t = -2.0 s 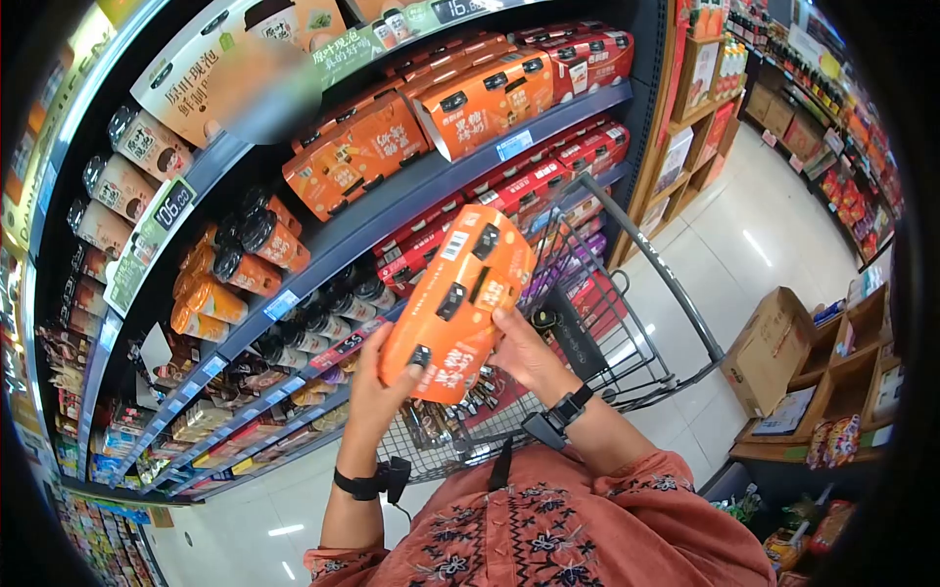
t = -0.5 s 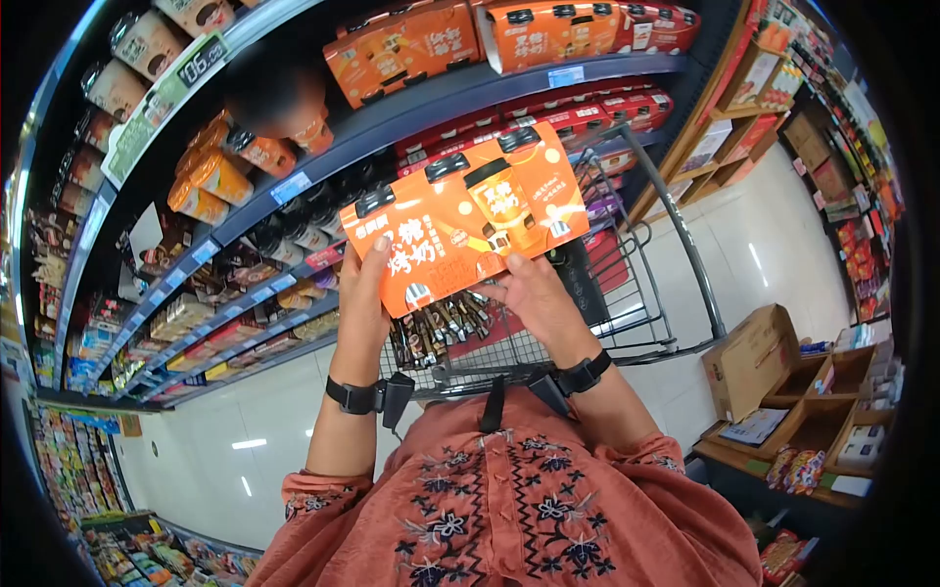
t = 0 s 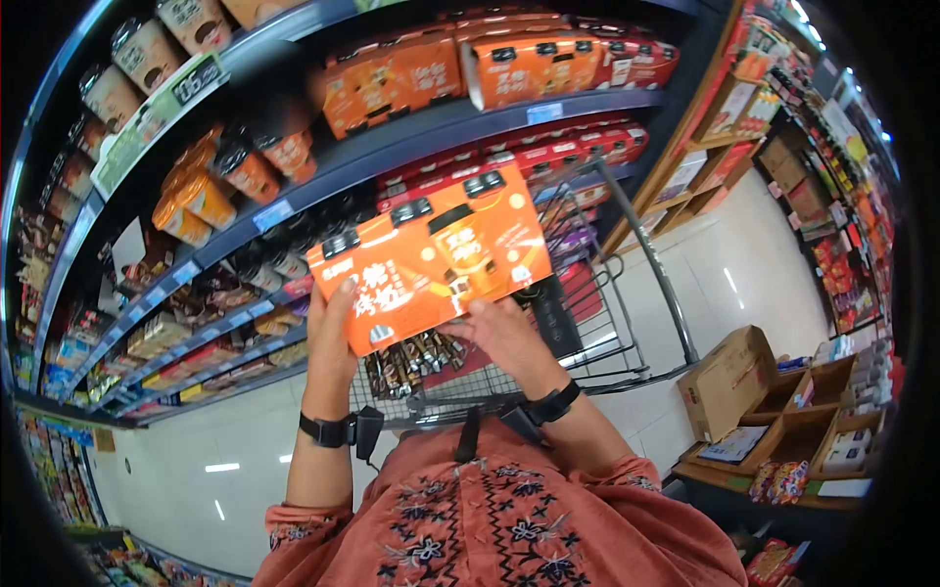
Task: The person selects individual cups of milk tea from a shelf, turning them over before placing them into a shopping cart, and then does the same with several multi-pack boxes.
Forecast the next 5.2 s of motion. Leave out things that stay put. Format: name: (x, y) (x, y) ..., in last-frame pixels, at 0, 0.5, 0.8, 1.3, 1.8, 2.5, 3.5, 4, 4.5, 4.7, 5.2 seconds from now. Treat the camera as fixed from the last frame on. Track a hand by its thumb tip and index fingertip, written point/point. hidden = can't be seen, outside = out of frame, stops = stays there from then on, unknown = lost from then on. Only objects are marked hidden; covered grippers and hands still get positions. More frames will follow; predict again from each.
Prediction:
orange milk tea multipack: (430, 258) (428, 259) (419, 262) (412, 259) (412, 251) (421, 238) (415, 217) (326, 287) (338, 293) (339, 296) (349, 300)
left hand: (349, 281)/(346, 260) (346, 281)/(342, 260) (336, 283)/(335, 266) (335, 278)/(333, 262) (317, 274)/(334, 260) (304, 293)/(308, 276) (318, 323)/(291, 288) (312, 327)/(339, 290) (319, 323)/(357, 299) (331, 326)/(358, 301) (346, 326)/(356, 300)
right hand: (473, 301)/(458, 274) (490, 295)/(465, 273) (498, 287)/(465, 268) (491, 272)/(459, 257) unknown

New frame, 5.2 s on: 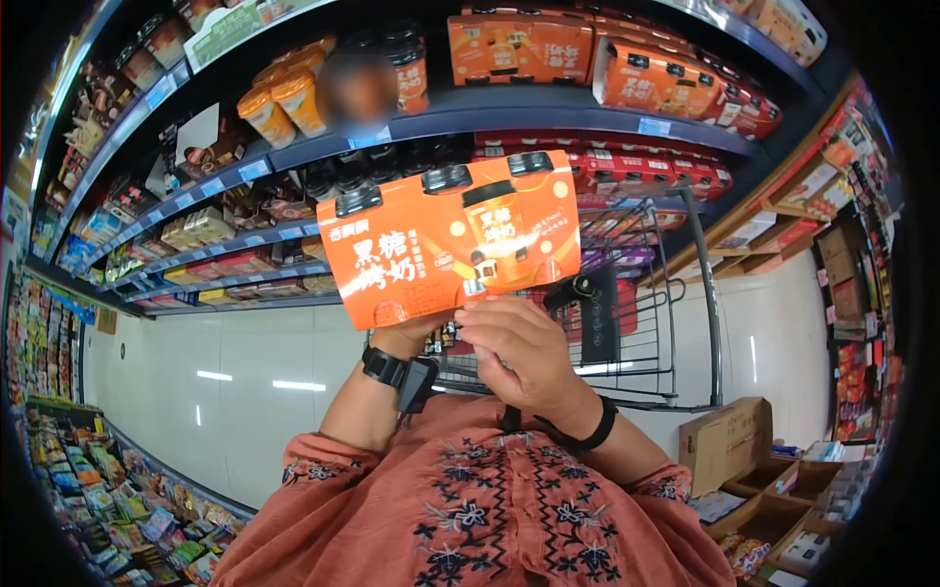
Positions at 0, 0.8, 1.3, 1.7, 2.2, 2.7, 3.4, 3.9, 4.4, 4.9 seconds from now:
orange milk tea multipack: (449, 235) (453, 237) (465, 231) (486, 216) (451, 196) (512, 275) (507, 334) (534, 322) (550, 335) (564, 329)
left hand: (429, 262)/(443, 241) (420, 252)/(451, 244) (421, 236)/(464, 229) (447, 217)/(484, 210) (412, 208)/(449, 205) (486, 195)/(508, 210) (505, 314)/(522, 306) (531, 328)/(546, 300) (542, 347)/(569, 339) (559, 347)/(578, 330)
right hand: (482, 349)/(471, 331) (497, 318)/(487, 299) (506, 301)/(504, 264) (489, 294)/(523, 219) (460, 263)/(514, 220) (512, 306)/(542, 290) (519, 365)/(525, 345) (547, 392)/(541, 386) (559, 394)/(548, 390) (568, 384)/(560, 379)

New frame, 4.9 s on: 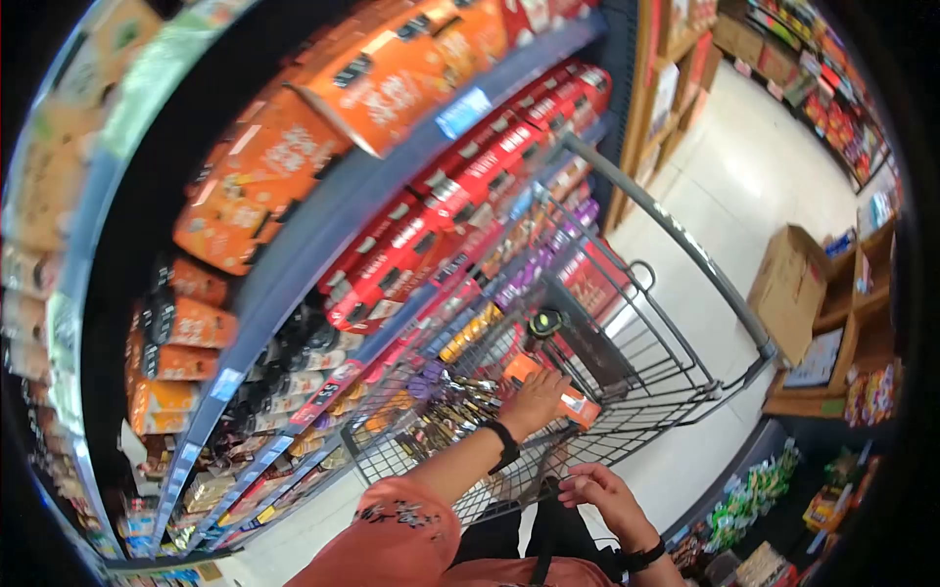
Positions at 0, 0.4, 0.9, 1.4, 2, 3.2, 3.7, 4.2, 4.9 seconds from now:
orange milk tea multipack: (261, 183) (261, 183) (275, 165) (267, 168) (241, 188) (543, 408) (551, 378) (559, 374) (562, 379)
orange milk tea multipack: (411, 70) (411, 70) (411, 70) (411, 70) (411, 70) (411, 70) (411, 70) (419, 53) (410, 54)
left hand: (561, 409)/(568, 378) (243, 205)/(199, 174) (238, 205)/(195, 184) (233, 212)/(188, 186) (204, 216)/(172, 227) (522, 425)/(509, 389) (290, 234)/(257, 212) (387, 72)/(318, 42) (378, 71)/(317, 41)
right hand: (580, 480)/(571, 472) (519, 492)/(509, 479) (539, 509)/(528, 494) (532, 510)/(521, 499) (548, 510)/(536, 499) (553, 429)/(558, 395) (574, 386)/(585, 362) (580, 378)/(594, 358) (585, 384)/(593, 363)

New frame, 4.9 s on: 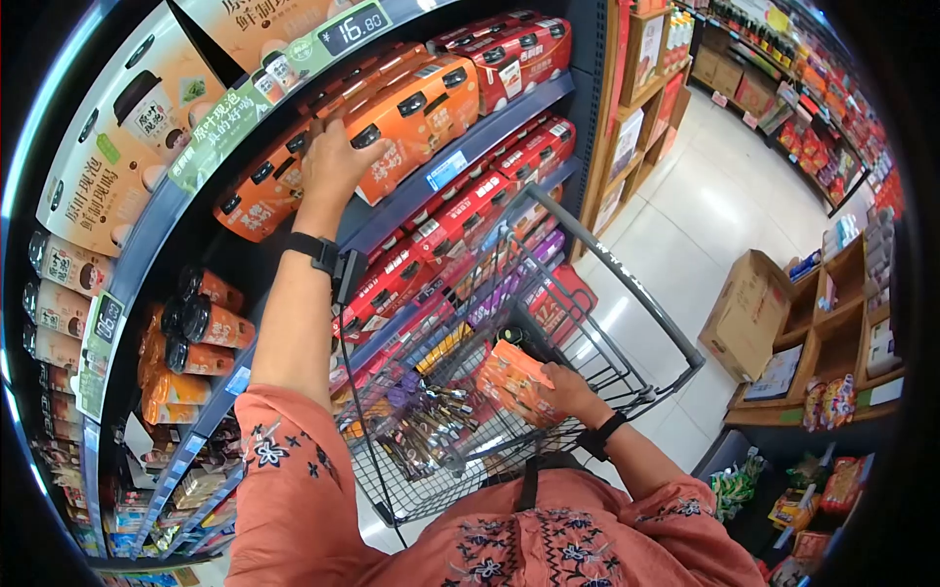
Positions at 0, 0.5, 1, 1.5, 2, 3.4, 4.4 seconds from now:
orange milk tea multipack: (408, 126) (422, 282) (462, 414) (489, 401) (487, 407) (498, 409) hidden
orange milk tea multipack: hidden (366, 144) (366, 144) (366, 144) (366, 144) (341, 149) (481, 409)
left hand: (385, 144)/(339, 111) (363, 312)/(342, 248) (442, 427)/(445, 384) (425, 428)/(410, 401) (348, 336)/(326, 307) (300, 152)/(269, 155) (434, 399)/(410, 358)
right hand: (537, 386)/(545, 370) (557, 307)/(572, 273) (470, 433)/(471, 389) (491, 419)/(509, 397) (482, 406)/(498, 394) (539, 390)/(536, 379) (487, 421)/(485, 379)

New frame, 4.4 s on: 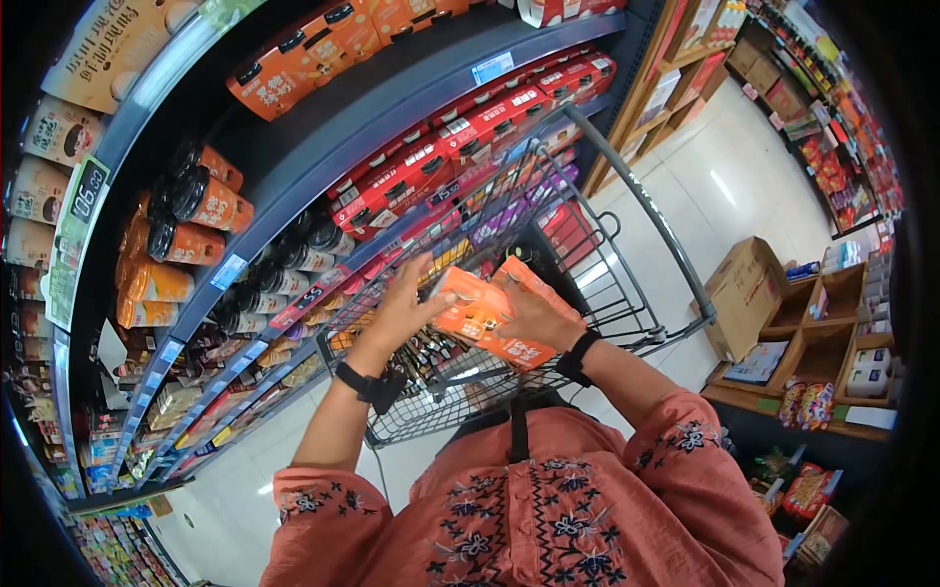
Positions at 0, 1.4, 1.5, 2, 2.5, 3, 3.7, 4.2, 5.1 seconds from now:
orange milk tea multipack: (496, 318) (510, 318) (510, 319) (501, 320) (503, 320) (512, 324) (517, 313) (508, 329) (504, 321)
left hand: (451, 299)/(427, 252) (326, 120)/(305, 107) (334, 130)/(311, 117) (333, 135)/(306, 127) (333, 136)/(308, 127) (319, 151)/(297, 135) (325, 509)/(325, 504) (394, 525)/(408, 518) (381, 506)/(392, 505)
right hand: (497, 334)/(499, 290) (525, 323)/(535, 296) (522, 330)/(533, 298) (506, 337)/(522, 306) (512, 327)/(515, 309) (521, 326)/(525, 301) (531, 316)/(532, 298) (519, 332)/(530, 317) (504, 333)/(517, 299)

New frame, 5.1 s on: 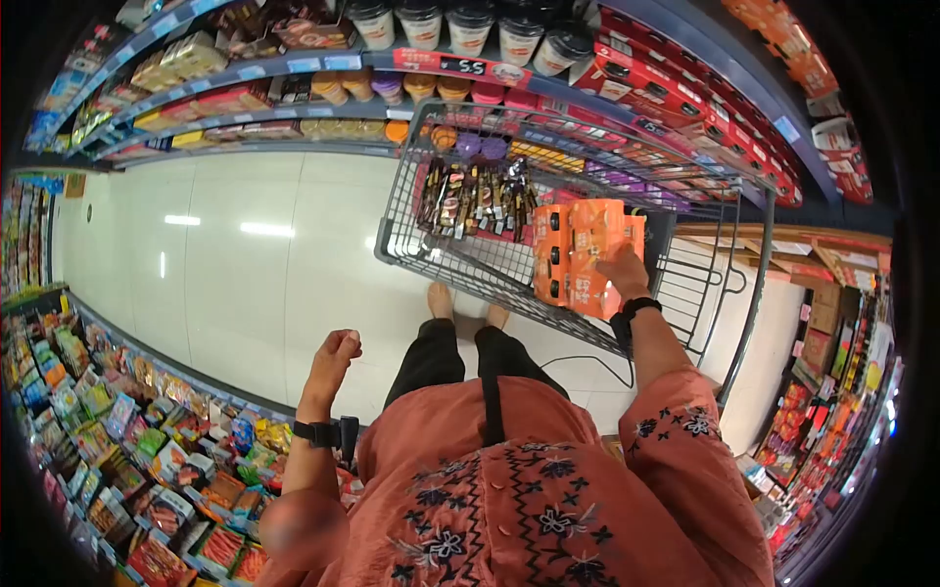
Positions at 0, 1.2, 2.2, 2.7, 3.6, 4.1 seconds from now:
orange milk tea multipack: (812, 62) (812, 62) (798, 54) (794, 54) (830, 115) (738, 221)
left hand: (355, 333)/(355, 337) (491, 233)/(478, 230) (486, 311)/(471, 306) (489, 311)/(473, 307) (480, 291)/(467, 291) (468, 289)/(460, 289)
right hand: (594, 266)/(621, 252) (818, 143)/(822, 145) (793, 49)/(809, 30) (792, 51)/(805, 28) unknown

